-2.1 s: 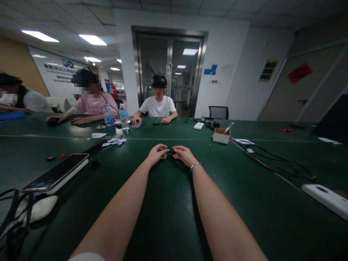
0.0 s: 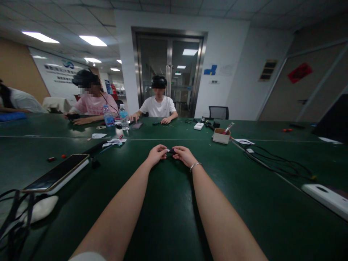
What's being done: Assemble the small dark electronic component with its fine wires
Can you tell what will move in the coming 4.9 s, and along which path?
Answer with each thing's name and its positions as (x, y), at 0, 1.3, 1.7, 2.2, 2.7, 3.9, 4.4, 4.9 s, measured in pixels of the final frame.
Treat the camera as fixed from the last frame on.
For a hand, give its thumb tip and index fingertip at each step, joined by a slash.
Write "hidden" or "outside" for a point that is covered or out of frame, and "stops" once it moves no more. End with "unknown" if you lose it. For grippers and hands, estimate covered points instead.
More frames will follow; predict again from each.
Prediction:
small black plastic component: (172, 151) (171, 152) (171, 152) (174, 151) (230, 155) stops
left hand: (169, 150)/(167, 149) (167, 146)/(166, 153) (166, 147)/(166, 155) (164, 147)/(166, 155) (165, 147)/(166, 155) (112, 151)/(102, 149) (111, 152)/(108, 153) (165, 151)/(163, 148)
right hand: (173, 150)/(173, 148) (173, 151)/(172, 148) (171, 156)/(171, 150) (173, 156)/(171, 152) (199, 145)/(202, 141) (235, 149)/(238, 149) (233, 151)/(235, 150) (224, 146)/(236, 142)

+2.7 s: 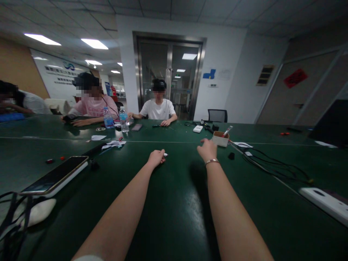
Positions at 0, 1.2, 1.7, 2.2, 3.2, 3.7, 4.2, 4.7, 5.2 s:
small black plastic component: (94, 165) hidden hidden hidden (167, 152) stops
left hand: (164, 150)/(166, 158) (112, 153)/(102, 151) (110, 155)/(108, 156) (165, 153)/(163, 151) (166, 151)/(165, 149) (164, 147)/(163, 155) (162, 145)/(163, 156) (166, 150)/(166, 149) (165, 147)/(163, 156)
right hand: (198, 148)/(201, 144) (233, 152)/(236, 152) (232, 154)/(234, 154) (223, 149)/(234, 145) (168, 152)/(169, 149) (168, 154)/(169, 149) (168, 154)/(169, 149) (170, 151)/(172, 148) (170, 152)/(171, 148)

